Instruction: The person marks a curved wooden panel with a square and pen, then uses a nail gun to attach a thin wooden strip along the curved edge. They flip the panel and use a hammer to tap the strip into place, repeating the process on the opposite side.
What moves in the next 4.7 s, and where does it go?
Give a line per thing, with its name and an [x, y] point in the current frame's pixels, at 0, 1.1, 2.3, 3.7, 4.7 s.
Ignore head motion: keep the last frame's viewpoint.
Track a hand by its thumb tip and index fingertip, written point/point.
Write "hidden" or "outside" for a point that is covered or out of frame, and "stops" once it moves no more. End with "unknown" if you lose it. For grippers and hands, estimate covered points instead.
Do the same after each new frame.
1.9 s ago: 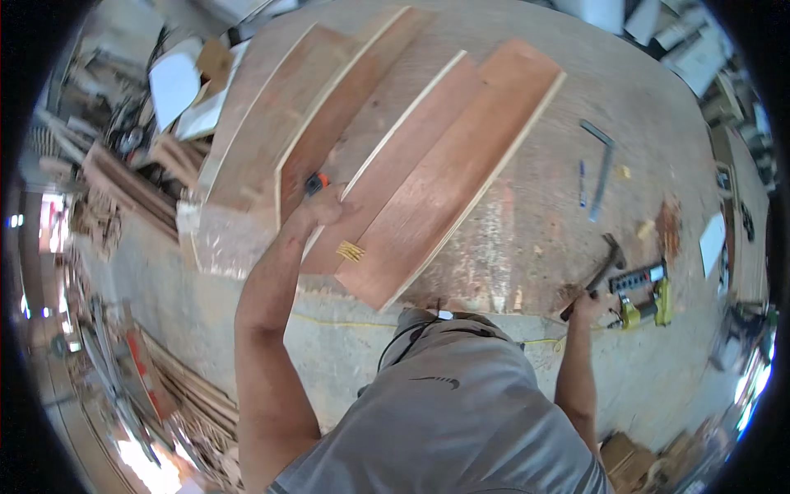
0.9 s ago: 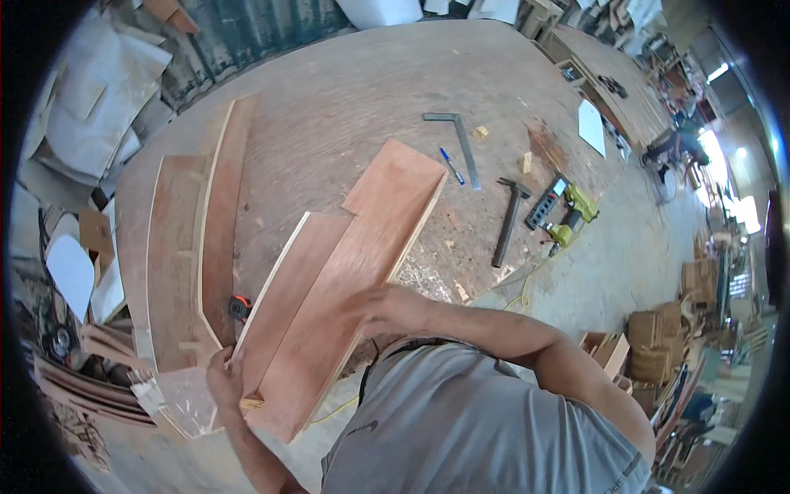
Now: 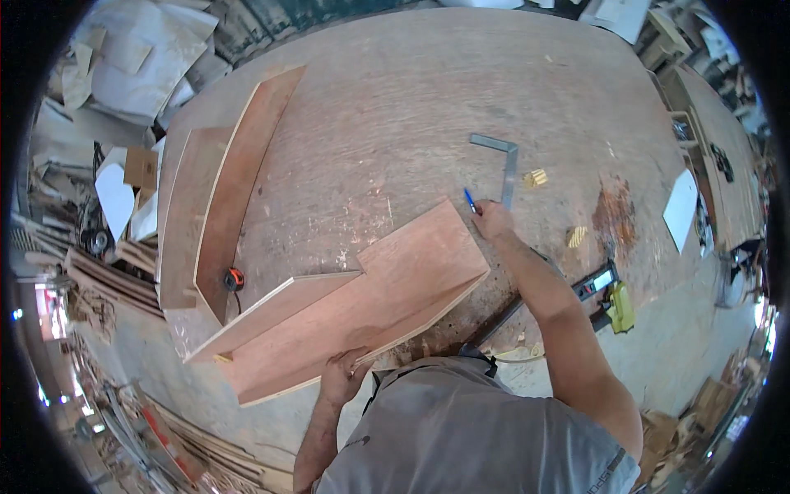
plywood channel assembly: [352, 315] [330, 333] stops
steel try square: [511, 167] [335, 316] [328, 311] [326, 317] [325, 318]
blue ballpoint pen: [472, 203] [340, 290] [358, 271] [348, 292] [348, 291]
left hand: [371, 363]/[367, 352] [303, 323]/[310, 327] [297, 324]/[306, 331] stops
right hand: [473, 217]/[479, 211] [357, 293]/[356, 279] [369, 276]/[377, 246] [353, 295]/[354, 289] [353, 295]/[354, 291]

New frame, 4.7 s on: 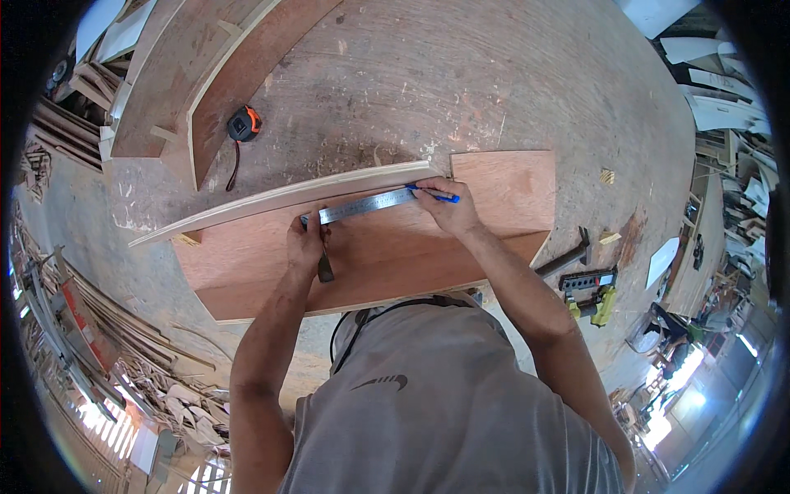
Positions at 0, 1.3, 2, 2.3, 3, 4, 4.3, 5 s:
steel try square: [353, 207] [389, 227] [407, 190] [396, 197] [385, 157] stops
blue ballpoint pen: [433, 193] [488, 245] [486, 228] [473, 227] [535, 227] [425, 217] [432, 215] [458, 235]
left hand: [315, 210]/[324, 212] [339, 205]/[343, 218] [374, 200]/[382, 187] [369, 198]/[366, 193] [371, 191]/[369, 189] [376, 189]/[371, 190] [376, 189]/[372, 190] [376, 196]/[370, 196]
right hand: [416, 195]/[417, 190] [468, 255]/[471, 228] [416, 196]/[420, 176] [405, 187]/[411, 176] [485, 197]/[494, 178] [410, 222]/[405, 208] [415, 218]/[409, 206] [437, 237]/[432, 220]

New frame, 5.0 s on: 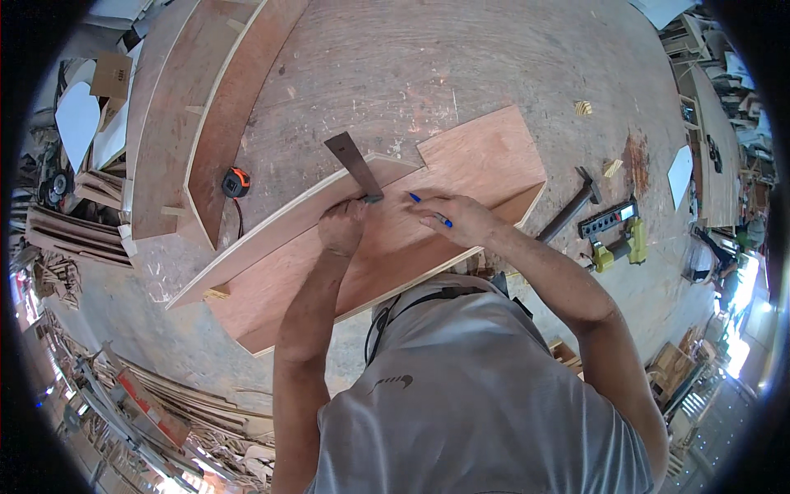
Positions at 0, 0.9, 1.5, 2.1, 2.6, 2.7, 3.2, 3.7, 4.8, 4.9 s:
plywood channel assembly: [383, 230] [413, 207] [405, 194] [383, 243] [401, 234] stops
steel try square: [358, 170] [490, 259] [594, 166] [586, 143] stops
blue ballpoint pen: [431, 210] [494, 193] [579, 149] [611, 150] [524, 164] [477, 171] [497, 124] stops
small striped wood block: [612, 168] [612, 168] [612, 168] [568, 180] [502, 199] [484, 204] [397, 202] [392, 200] [382, 210] [384, 207]
left hand: [365, 207]/[359, 209] [468, 269]/[471, 244] [452, 249]/[457, 234] [491, 262]/[484, 240] [504, 234]/[492, 208] [482, 225]/[479, 201] [398, 212]/[386, 203] [396, 206]/[388, 208] [399, 209]/[387, 220] [400, 208]/[388, 219]
right hand: [424, 222]/[416, 209] [494, 223]/[493, 203] [582, 145]/[588, 135] [598, 150]/[601, 151] [507, 196]/[514, 187] [462, 209]/[472, 195] [480, 160]/[485, 147] [459, 237]/[467, 229] [463, 251]/[474, 239] [462, 250]/[473, 238]

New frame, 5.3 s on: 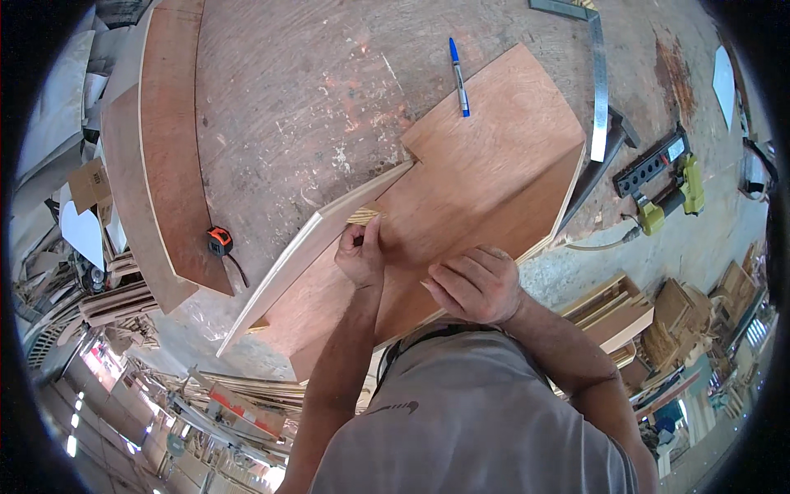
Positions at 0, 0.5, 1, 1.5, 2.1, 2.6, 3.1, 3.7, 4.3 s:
small striped wood block: [363, 216] [365, 216] [370, 209] [373, 209] [372, 206] [375, 205] [371, 209] [373, 206] [383, 194]
yellow-green nail gun: [669, 184] [669, 184] [669, 184] [669, 184] [669, 184] [669, 184] [669, 184] [680, 171] [546, 189]
left hand: [373, 221]/[371, 234] [374, 220]/[372, 229] [375, 214]/[373, 217] [376, 217]/[373, 219] [382, 213]/[374, 215] [381, 219]/[381, 217] [378, 213]/[371, 217] [381, 218]/[376, 224] [392, 208]/[387, 209]
right hand: [433, 281]/[440, 271] [436, 276]/[439, 269] [434, 262]/[440, 256] [433, 261]/[441, 255] [382, 204]/[397, 198] [384, 203]/[402, 192] [400, 198]/[406, 181] [677, 176]/[674, 175] [573, 233]/[554, 202]

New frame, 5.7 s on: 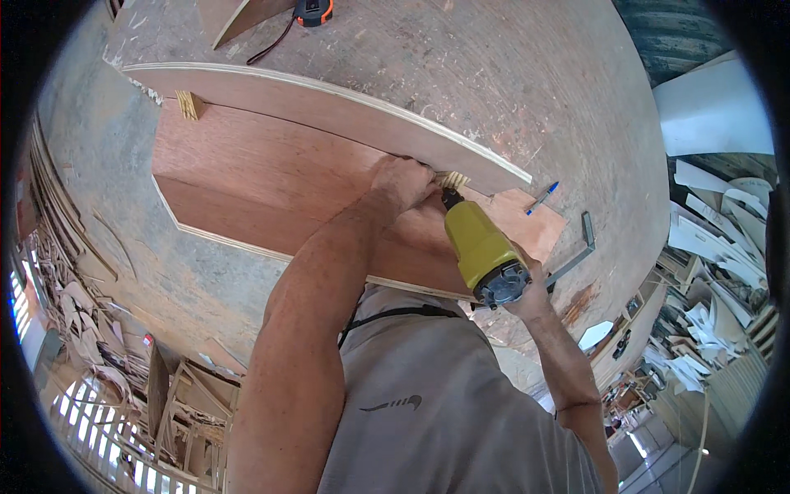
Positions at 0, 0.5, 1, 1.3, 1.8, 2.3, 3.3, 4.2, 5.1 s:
plywood channel assembly: [358, 191] [358, 191] [358, 191] [358, 191] [358, 191] [358, 191] [358, 191] [358, 191] [366, 173]
yellow-green nail gun: [481, 247] [473, 240] [476, 252] [500, 276] [495, 269] [472, 260] [458, 261] [489, 270] [495, 254]
left hand: [432, 191]/[424, 181] [514, 313]/[530, 275] [506, 330]/[519, 301] [429, 228]/[421, 226] [445, 183]/[424, 183] [446, 208]/[431, 209] [465, 234]/[464, 226] [432, 273]/[411, 227] [390, 275]/[376, 246]
right hand: [485, 281]/[494, 239] [489, 273]/[491, 244] [489, 292]/[495, 253] [507, 300]/[518, 262] [501, 295]/[506, 254] [487, 286]/[502, 243] [480, 276]/[487, 240] [511, 292]/[517, 257] [497, 285]/[510, 231]

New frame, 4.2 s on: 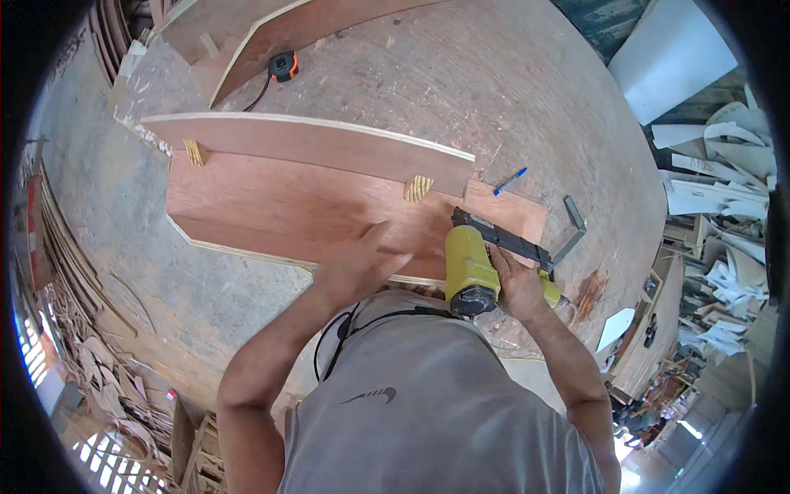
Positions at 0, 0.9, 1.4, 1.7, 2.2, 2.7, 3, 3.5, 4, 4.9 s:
plywood channel assembly: [352, 210] [360, 207] [371, 211] [369, 213] [348, 213] stops
yellow-green nail gun: [473, 263] [476, 248] [474, 253] [472, 253] [480, 253] [494, 263] [497, 266] [491, 265] [489, 255] [474, 262]
left hand: [408, 263]/[386, 230] [376, 277]/[358, 251] [379, 274]/[363, 245] [374, 266]/[358, 245] [395, 202]/[399, 188] [405, 224]/[419, 186] [411, 227]/[416, 187] [416, 245]/[412, 234] [440, 265]/[434, 245] [432, 238]/[423, 230]
right hand: [500, 280]/[495, 242] [485, 277]/[485, 223] [482, 274]/[484, 228] [481, 275]/[484, 228] [485, 280]/[489, 230] [498, 276]/[492, 244] [496, 279]/[494, 245] [493, 283]/[495, 243] [493, 285]/[490, 250] [496, 279]/[486, 236]

